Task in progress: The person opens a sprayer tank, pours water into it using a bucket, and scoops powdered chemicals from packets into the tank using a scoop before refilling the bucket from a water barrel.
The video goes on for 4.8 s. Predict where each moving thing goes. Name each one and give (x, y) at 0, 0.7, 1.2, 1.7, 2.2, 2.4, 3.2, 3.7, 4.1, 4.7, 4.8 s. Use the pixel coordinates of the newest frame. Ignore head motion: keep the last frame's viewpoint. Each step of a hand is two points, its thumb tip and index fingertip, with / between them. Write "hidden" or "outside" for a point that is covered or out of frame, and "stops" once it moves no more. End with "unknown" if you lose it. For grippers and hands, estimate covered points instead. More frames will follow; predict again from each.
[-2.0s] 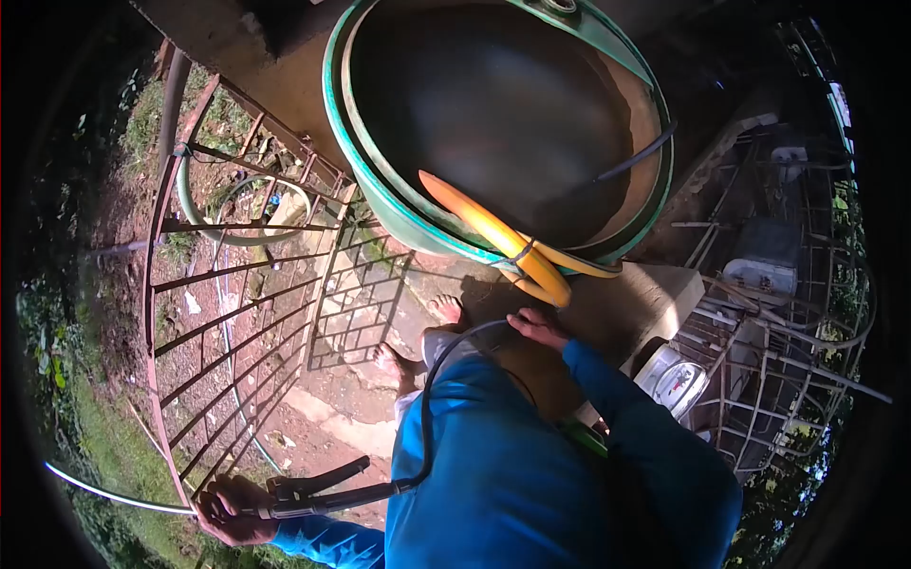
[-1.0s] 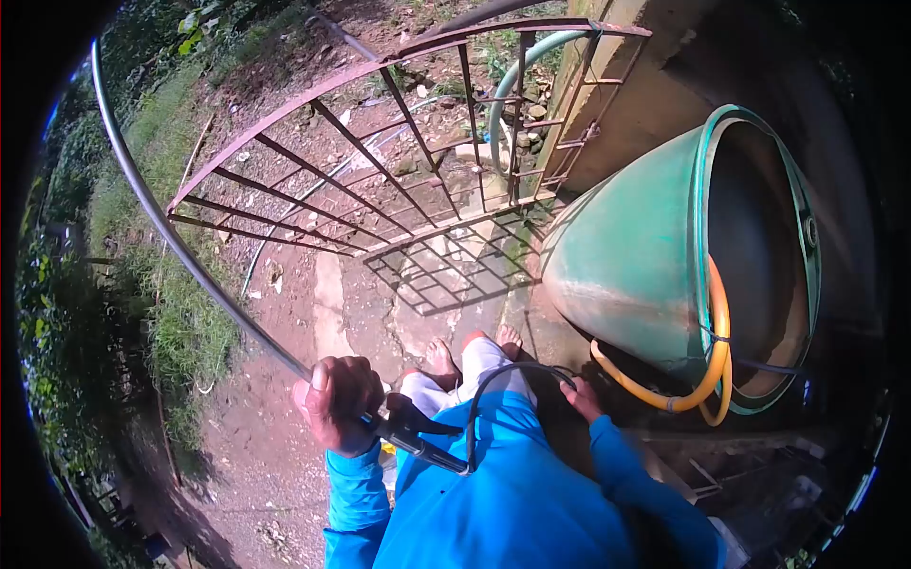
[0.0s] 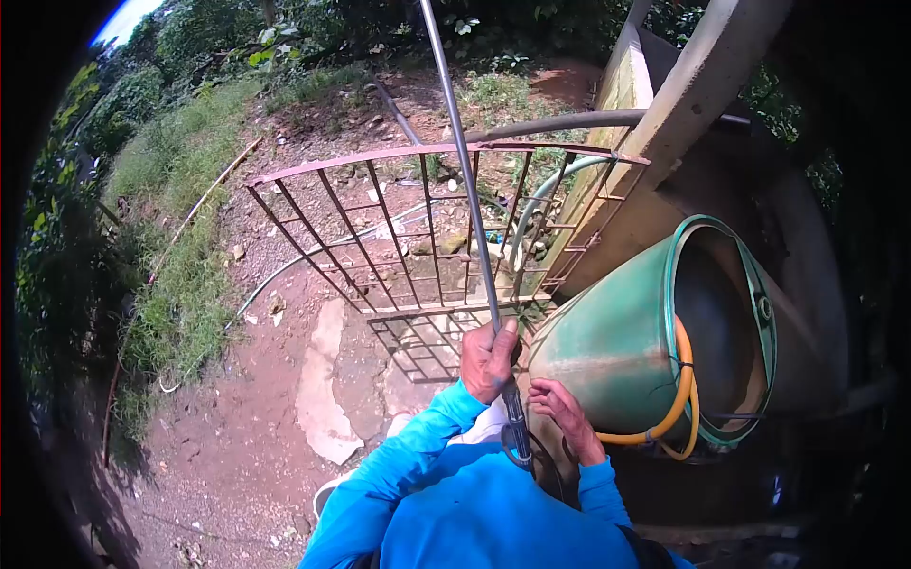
metal spray wand with black handle: (481, 242) (548, 265) (583, 276) (631, 244) (823, 303) (857, 393) outside outside hidden hidden hidden
left hand: (511, 322)/(508, 352) (374, 562)/(358, 562) (355, 514)/(380, 534) (213, 412)/(199, 391) (612, 451)/(635, 412) (642, 479)/(676, 440) (638, 510)/(650, 510) outside outside outside outside
right hand: (546, 399)/(537, 384) (550, 404)/(541, 397) (566, 387)/(560, 379) (596, 381)/(588, 371) (674, 406)/(679, 393) (716, 425)/(728, 415) (649, 546)/(656, 553) (480, 562)/(486, 552) (446, 533)/(442, 529) (490, 544)/(472, 531) outside/(480, 559)

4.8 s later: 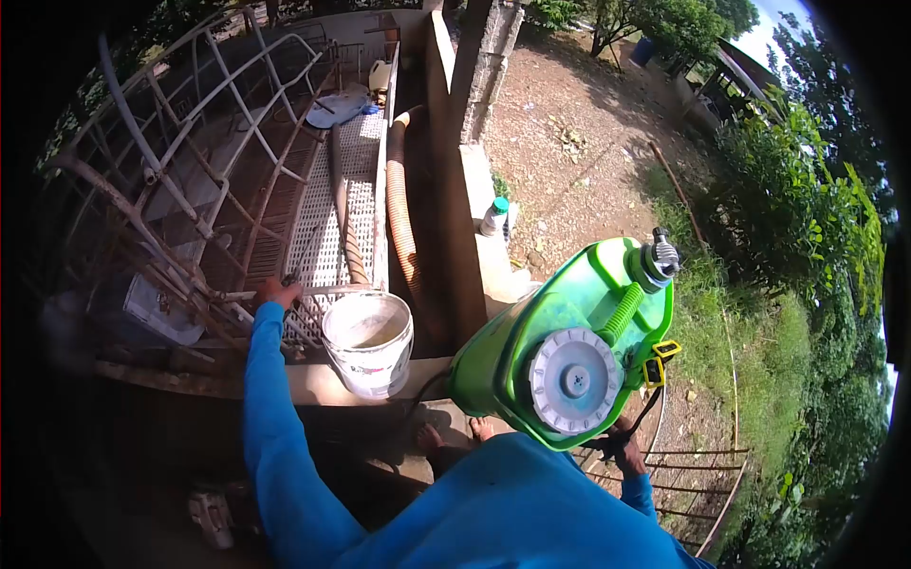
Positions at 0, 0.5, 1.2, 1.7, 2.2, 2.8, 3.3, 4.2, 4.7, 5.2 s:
metal spray wand with black handle: (171, 185) (153, 165) (164, 146) stops
green backpack sprayer tank: (569, 349) (569, 349) (647, 321) (661, 330) (651, 337) (631, 343) (632, 354) (635, 354) (631, 355) (640, 348)
round grey-blue tank lid: (575, 380) (575, 380) (581, 381) (588, 379) (579, 386) (563, 372) (576, 384) (580, 389) (587, 389) (658, 376)
left hand: (298, 292)/(282, 292) (303, 282)/(286, 271) (599, 438)/(617, 367) (603, 420)/(626, 348) (593, 420)/(617, 347) (590, 394)/(588, 334) (627, 385)/(555, 377) (598, 393)/(547, 432) (609, 401)/(573, 389) (686, 384)/(668, 333)
right hand: (607, 420)/(600, 417) (674, 401)/(661, 402) (661, 352)/(660, 346) (671, 391)/(666, 356) (649, 388)/(656, 353) (630, 394)/(646, 355) stops

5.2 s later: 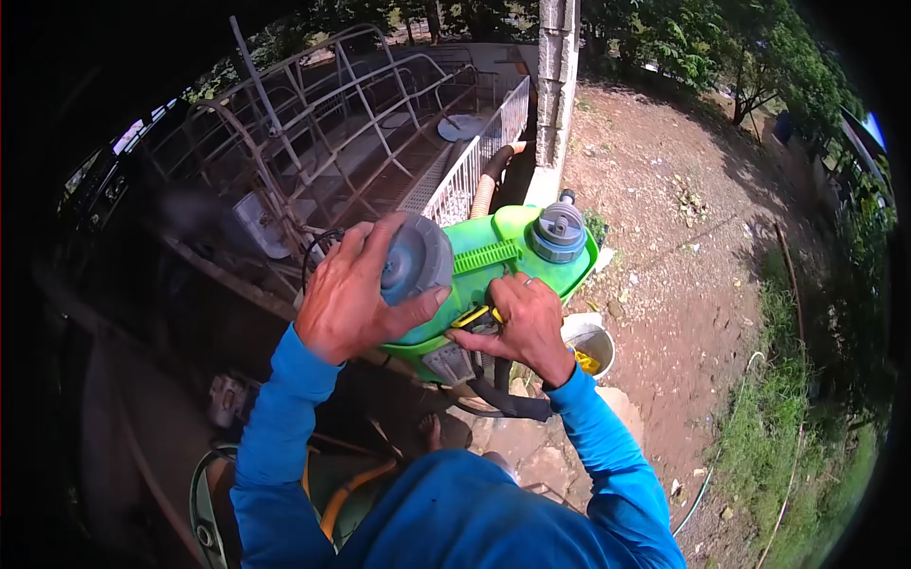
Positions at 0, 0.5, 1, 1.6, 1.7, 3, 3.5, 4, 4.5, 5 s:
green backpack sprayer tank: (477, 284) (457, 314) (450, 291) (438, 285) (444, 284) (471, 275) (469, 278) (461, 272) (455, 278) (458, 281)
round grey-blue tank lid: (406, 263) (487, 274) (495, 247) stops
white plastic bucket with red label: hidden (353, 278) (353, 278) (353, 278) (353, 278) (359, 291) (351, 302) (358, 293) (306, 258) (286, 274)
left hand: (440, 290)/(401, 210) (481, 237)/(475, 239) (343, 284)/(359, 266) (341, 288)/(352, 249) (348, 293)/(355, 252) (358, 311)/(352, 298) (357, 326)/(345, 309) (347, 289)/(344, 299) (275, 244)/(271, 254) (254, 228)/(226, 238)
right hand: (461, 332)/(504, 306) (536, 259)/(546, 242) (593, 228)/(583, 219) (608, 223)/(591, 217) (617, 218)/(600, 210) (585, 201)/(585, 191) (572, 205)/(584, 193) stops

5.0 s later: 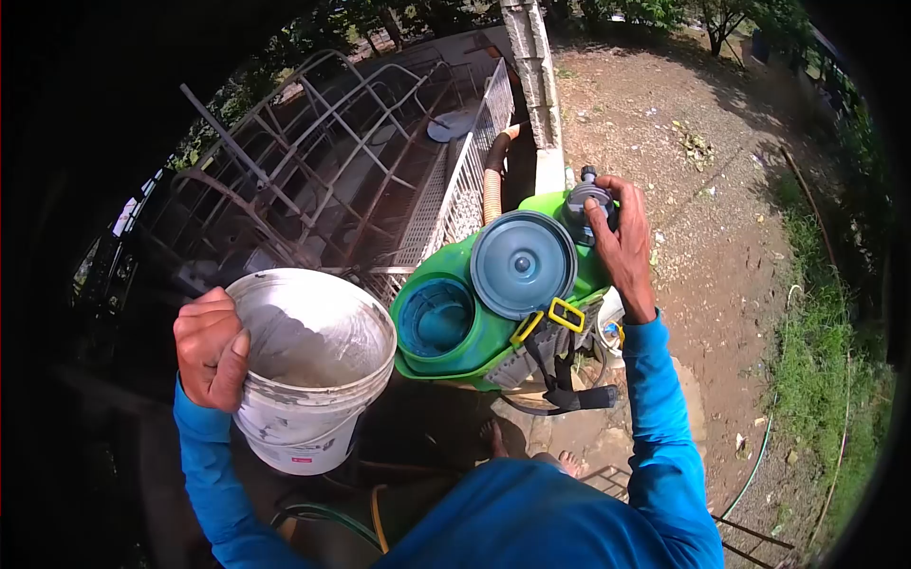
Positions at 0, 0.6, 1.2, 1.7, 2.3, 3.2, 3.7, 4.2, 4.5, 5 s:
green backpack sprayer tank: (491, 313) (500, 300) (506, 294) (511, 293) (510, 291) (490, 318) (500, 318) (513, 308) stops
white plastic bucket with red label: (306, 367) (341, 359) (345, 350) (348, 341) (350, 345) (300, 378) outside outside outside (359, 563)
left hand: (253, 340)/(229, 351) (308, 334)/(286, 333) (327, 323)/(309, 319) (345, 309)/(318, 307) (389, 286)/(351, 285) (250, 338)/(240, 368) (295, 562)/outside (336, 567)/outside (333, 556)/(338, 563) (337, 561)/(334, 559)

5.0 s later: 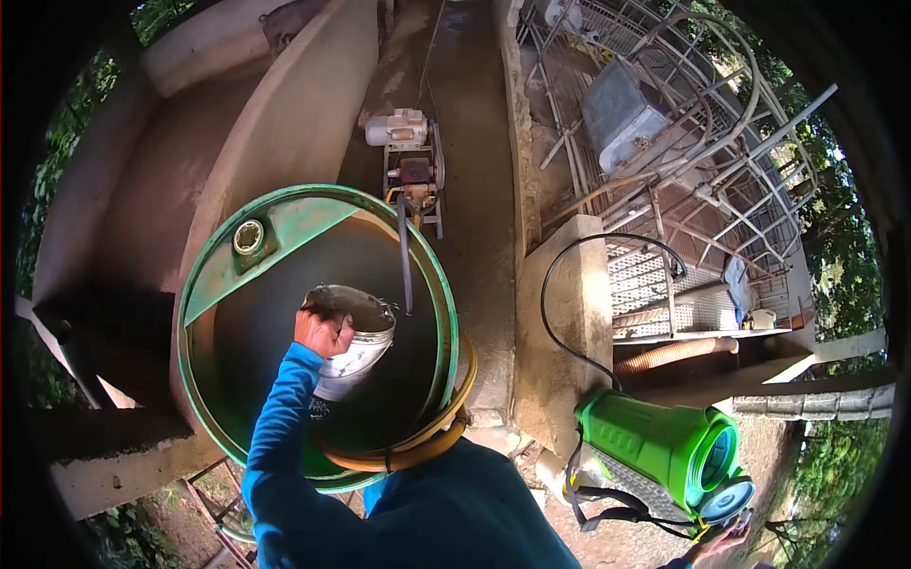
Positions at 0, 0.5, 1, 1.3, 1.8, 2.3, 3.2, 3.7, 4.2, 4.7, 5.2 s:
green backpack sprayer tank: (662, 452) (656, 447) (661, 441) (663, 441) (665, 432) (664, 429) (666, 425) (669, 421) (667, 423) (669, 420) (665, 426)
white plastic bucket with red label: (349, 341) (335, 343) (420, 452) (660, 545) (737, 514) (724, 503) (731, 509) (733, 514) (733, 514) (735, 513) (727, 511)
left hand: (348, 321)/(345, 312) (321, 332)/(313, 338) (345, 434)/(332, 428) outside/(579, 565) (770, 540)/(762, 524) (758, 516)/(762, 509) (769, 517)/(774, 512) (770, 520)/(775, 515) (768, 522)/(774, 515) stops
right hand: (741, 517)/(750, 518) (737, 518)/(745, 521) (736, 517)/(747, 520) (737, 520)/(748, 524) (738, 527)/(749, 533) stops

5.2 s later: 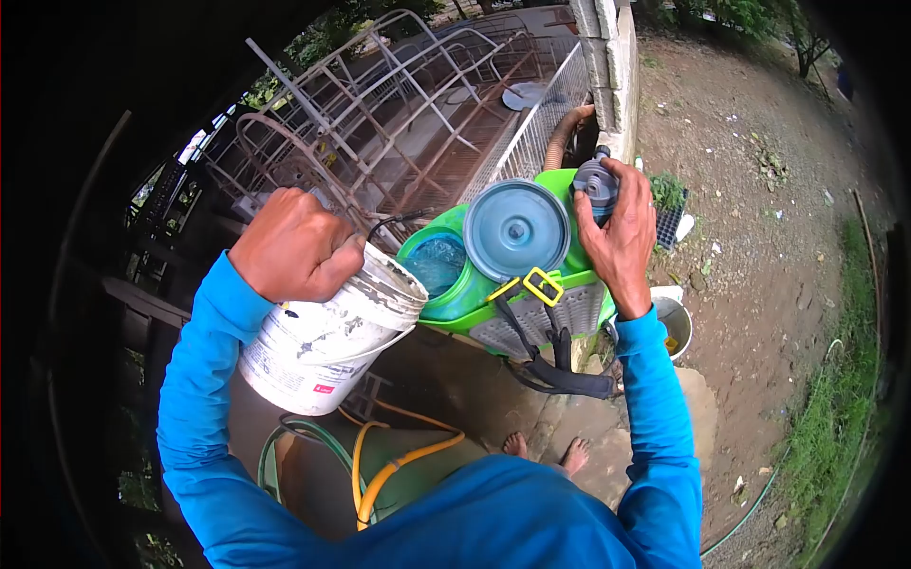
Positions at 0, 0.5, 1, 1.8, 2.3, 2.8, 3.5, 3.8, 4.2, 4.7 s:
green backpack sprayer tank: (505, 270) (511, 268) (517, 270) (562, 282) (529, 274) (525, 289) stops
white plastic bucket with red label: (330, 327) (333, 323) (345, 313) (391, 302) (413, 241) (428, 239) (449, 237) hidden hidden hidden
left hand: (352, 249)/(324, 251) (372, 224)/(340, 226) (400, 214)/(363, 208) (366, 261)/(365, 272) (419, 272)/(413, 273) (497, 432)/(498, 436) (642, 376)/(638, 383) (668, 351)/(664, 354) (675, 348)/(673, 342) (668, 350)/(662, 348)
right hand: (586, 198)/(609, 164) (586, 197)/(609, 162) (583, 199)/(607, 161) (588, 198)/(615, 163) (592, 218)/(617, 171) (684, 465)/(677, 464) (715, 403)/(711, 409) (669, 394)/(669, 391) (681, 386)/(685, 386) (688, 388)/(692, 390)

